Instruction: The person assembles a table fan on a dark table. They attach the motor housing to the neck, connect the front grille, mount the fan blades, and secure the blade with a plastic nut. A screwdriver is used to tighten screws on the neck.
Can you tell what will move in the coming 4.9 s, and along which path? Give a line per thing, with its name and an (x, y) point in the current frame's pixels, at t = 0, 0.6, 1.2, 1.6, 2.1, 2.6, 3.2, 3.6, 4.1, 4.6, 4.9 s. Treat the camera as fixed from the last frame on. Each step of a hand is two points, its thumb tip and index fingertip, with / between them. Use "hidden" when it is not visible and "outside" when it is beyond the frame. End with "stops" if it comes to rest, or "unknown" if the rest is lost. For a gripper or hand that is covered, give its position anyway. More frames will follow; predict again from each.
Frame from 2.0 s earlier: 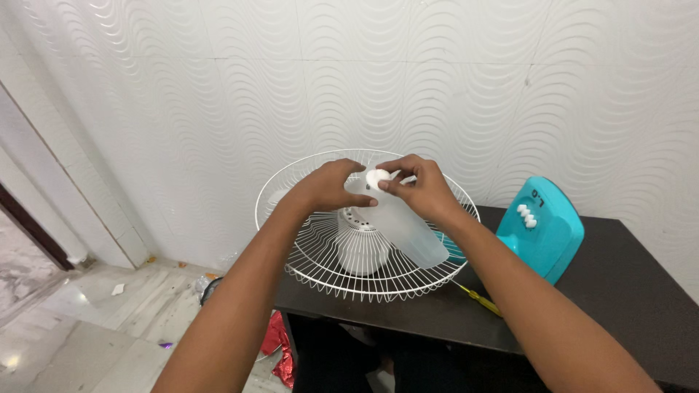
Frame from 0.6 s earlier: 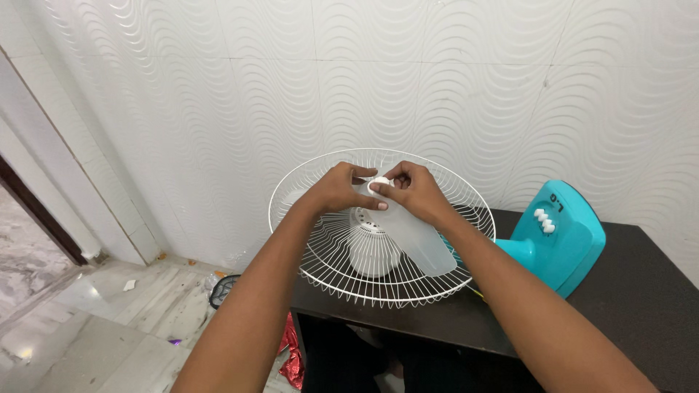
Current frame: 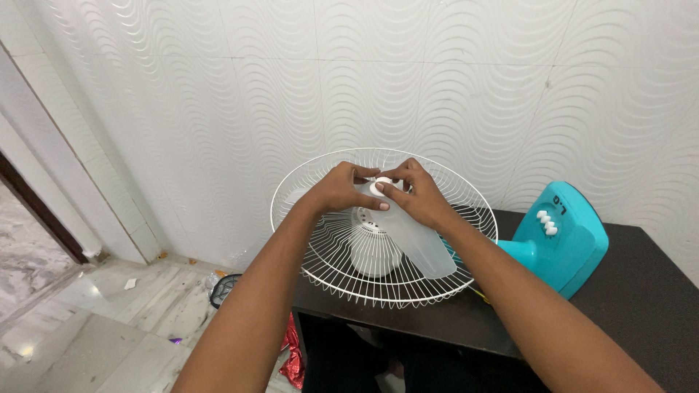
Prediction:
right hand: (378, 185)/(381, 180) (394, 178)/(390, 158) (388, 184)/(375, 174) (389, 184)/(379, 173) (383, 182)/(386, 178) (383, 190)/(385, 164) (390, 191)/(386, 162) (387, 188)/(385, 164) (390, 182)/(385, 163) (387, 186)/(386, 165) (381, 190)/(389, 167)

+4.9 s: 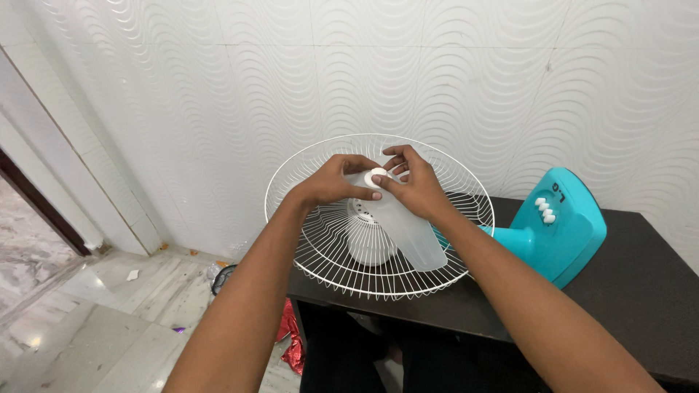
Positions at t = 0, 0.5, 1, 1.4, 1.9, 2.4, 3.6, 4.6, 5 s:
left hand: (376, 201)/(377, 174) (376, 203)/(378, 176) (376, 203)/(375, 176) (375, 203)/(372, 170) (375, 206)/(368, 165) stops
right hand: (378, 179)/(386, 157) (381, 182)/(389, 160) (379, 179)/(390, 168) (373, 179)/(388, 170) (377, 182)/(387, 172) (380, 182)/(383, 171) (370, 180)/(386, 171) (374, 181)/(379, 173) (370, 182)/(384, 170)

